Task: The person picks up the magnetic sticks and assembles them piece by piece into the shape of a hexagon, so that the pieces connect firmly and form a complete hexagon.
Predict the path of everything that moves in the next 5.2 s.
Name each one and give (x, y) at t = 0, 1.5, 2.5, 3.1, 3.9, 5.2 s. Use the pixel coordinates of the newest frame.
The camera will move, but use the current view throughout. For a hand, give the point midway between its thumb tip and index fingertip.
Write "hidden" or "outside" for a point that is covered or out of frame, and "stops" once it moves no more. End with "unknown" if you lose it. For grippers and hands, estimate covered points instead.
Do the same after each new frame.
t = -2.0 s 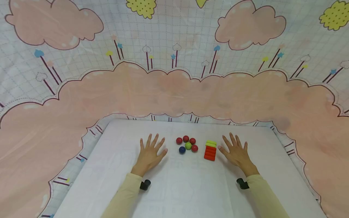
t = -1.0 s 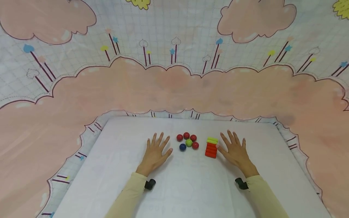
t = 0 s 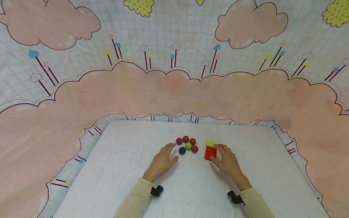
blue magnetic ball: (182, 151) (182, 150) (179, 151) (178, 153) (180, 156) (172, 164)
red magnetic stick: (209, 158) (209, 159) (205, 157) (194, 155) (190, 156) (182, 163)
left hand: (173, 150) (179, 150) (176, 152) (175, 154) (177, 157) (176, 164)
right hand: (209, 152) (207, 161) (202, 158) (191, 156) (187, 157) (191, 151)

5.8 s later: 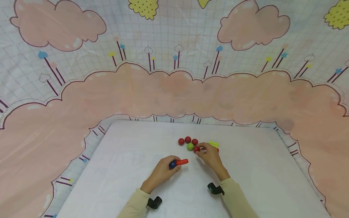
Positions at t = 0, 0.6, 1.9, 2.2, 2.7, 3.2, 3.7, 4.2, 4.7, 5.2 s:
red magnetic ball: (197, 150) (198, 150) (199, 151) (198, 152) (197, 154) (195, 156) (190, 158) (187, 160) stops
right hand: (193, 149) (193, 150) (195, 151) (194, 152) (192, 154) (191, 156) (187, 159) (187, 160) (197, 158) (204, 157)

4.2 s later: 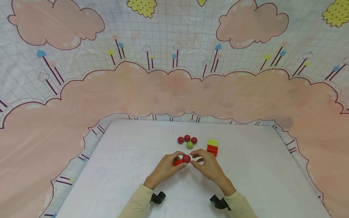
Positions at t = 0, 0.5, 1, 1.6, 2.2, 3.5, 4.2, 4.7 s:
red magnetic stick: (213, 154) (213, 154) (213, 154) (213, 154) (211, 154) (210, 156) (204, 155) (201, 157)
right hand: (187, 159) (196, 156) (203, 155) (208, 155) (210, 156) (209, 158) (202, 156) (199, 158)

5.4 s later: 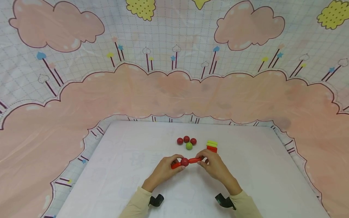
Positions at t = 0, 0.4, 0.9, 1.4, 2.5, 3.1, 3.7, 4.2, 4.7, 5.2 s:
red magnetic ball: (185, 162) (182, 163) (177, 164) (175, 164) (173, 164) stops
red magnetic stick: (195, 160) (192, 161) (187, 161) (183, 162) (182, 161) stops
green magnetic ball: (189, 146) (189, 146) (189, 146) (189, 146) (189, 146) (189, 146) (189, 148) (193, 147) (195, 148) (195, 151)
right hand: (193, 161) (190, 161) (184, 161) (183, 159) (188, 146) (185, 146) (186, 148) (190, 148) (191, 148) (191, 151)

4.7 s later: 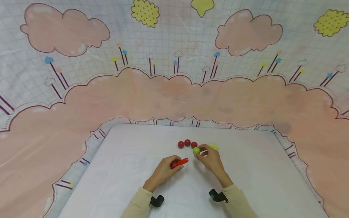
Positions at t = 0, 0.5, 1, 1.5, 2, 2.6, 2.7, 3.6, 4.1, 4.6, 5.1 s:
red magnetic stick: (183, 162) (183, 161) (183, 162) (183, 162) (178, 167) stops
green magnetic ball: (196, 151) (196, 153) (195, 157) (192, 159) (185, 163) stops
right hand: (192, 151) (192, 154) (191, 158) (188, 160) (184, 163) (190, 161) (191, 161) (202, 157) (205, 156) (207, 155) (209, 156)

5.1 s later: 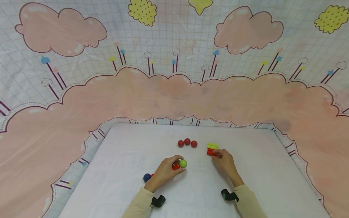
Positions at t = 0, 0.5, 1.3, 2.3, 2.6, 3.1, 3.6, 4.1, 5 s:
red magnetic stick: (212, 154) (212, 155) (211, 156) (206, 154) (203, 155) (199, 158) (196, 160) (193, 162) (189, 164)
right hand: (209, 155) (210, 155) (210, 157) (205, 153) (203, 155) (198, 158) (195, 159) (192, 160) (188, 162)

